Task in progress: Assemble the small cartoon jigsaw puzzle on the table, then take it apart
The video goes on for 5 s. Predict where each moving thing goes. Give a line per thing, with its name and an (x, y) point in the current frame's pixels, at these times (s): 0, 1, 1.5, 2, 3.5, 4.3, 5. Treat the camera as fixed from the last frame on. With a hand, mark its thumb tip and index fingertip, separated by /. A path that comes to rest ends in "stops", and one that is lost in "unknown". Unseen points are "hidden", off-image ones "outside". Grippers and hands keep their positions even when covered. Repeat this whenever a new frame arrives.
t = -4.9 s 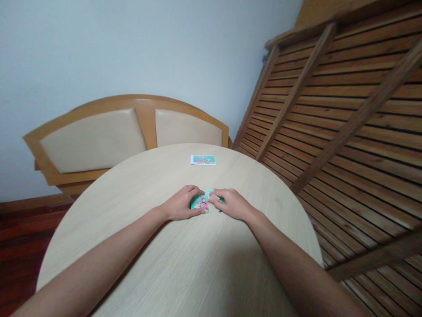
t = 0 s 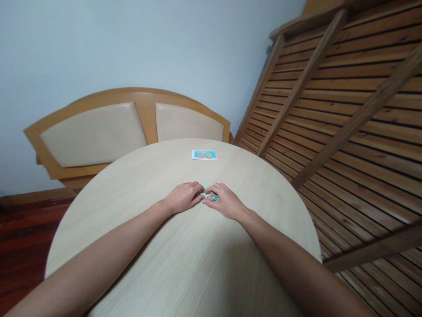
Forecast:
small cartoon jigsaw puzzle pieces: (209, 196) (213, 199) (211, 200) (214, 201) (214, 204) (213, 200) (214, 204)
left hand: (204, 196)/(204, 195) (200, 200)/(199, 183) (204, 206)/(208, 198) (206, 202)/(207, 199) (199, 199)/(208, 194) (200, 198)/(209, 194) (205, 199)/(209, 198)
right hand: (203, 201)/(205, 196) (219, 213)/(220, 194) (215, 207)/(208, 196) (218, 189)/(210, 182) (219, 190)/(211, 186) (209, 204)/(211, 195) (215, 196)/(213, 195)

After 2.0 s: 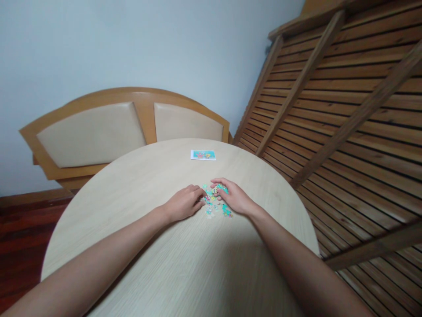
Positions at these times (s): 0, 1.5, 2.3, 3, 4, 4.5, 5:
left hand: (204, 202)/(206, 199) (198, 199)/(207, 194) (199, 198)/(208, 194) (204, 199)/(208, 198) (203, 191)/(204, 191) (208, 193)/(205, 194) (205, 194)/(204, 195)
right hand: (217, 189)/(209, 182) (218, 190)/(210, 186) (208, 204)/(210, 195) (214, 196)/(212, 195) (208, 205)/(205, 202) (205, 197)/(203, 195) (207, 206)/(207, 194)

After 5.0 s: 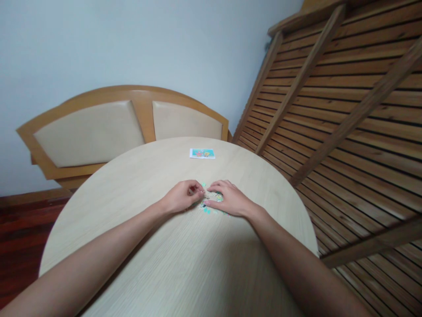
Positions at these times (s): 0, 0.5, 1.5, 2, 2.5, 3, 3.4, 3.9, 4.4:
small cartoon jigsaw puzzle pieces: (210, 199) (213, 200) (212, 205) (212, 203) (212, 204) (213, 204) (216, 206) stops
left hand: (204, 192)/(203, 193) (203, 203)/(207, 191) (198, 200)/(203, 202) (197, 191)/(201, 192) (182, 215)/(192, 192) (189, 207)/(192, 203) (210, 217)/(215, 199) (212, 205)/(213, 194) (220, 218)/(217, 190)
right hand: (206, 204)/(206, 192) (215, 200)/(208, 195) (216, 194)/(209, 193) (229, 192)/(223, 187) (236, 197)/(227, 197) (234, 192)/(227, 194) stops

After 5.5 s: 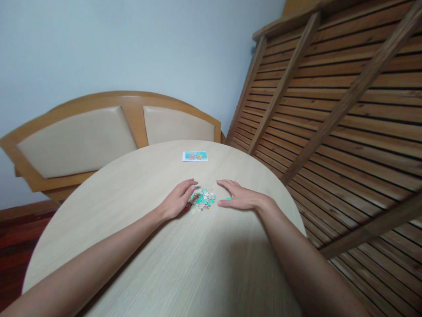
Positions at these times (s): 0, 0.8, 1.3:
small cartoon jigsaw puzzle pieces: (202, 199) (156, 189) (144, 180)
left hand: (195, 186)/(199, 184) (156, 164)/(160, 168) (134, 164)/(140, 165)
right hand: (218, 204)/(214, 183) (145, 201)/(156, 184) (147, 170)/(147, 165)

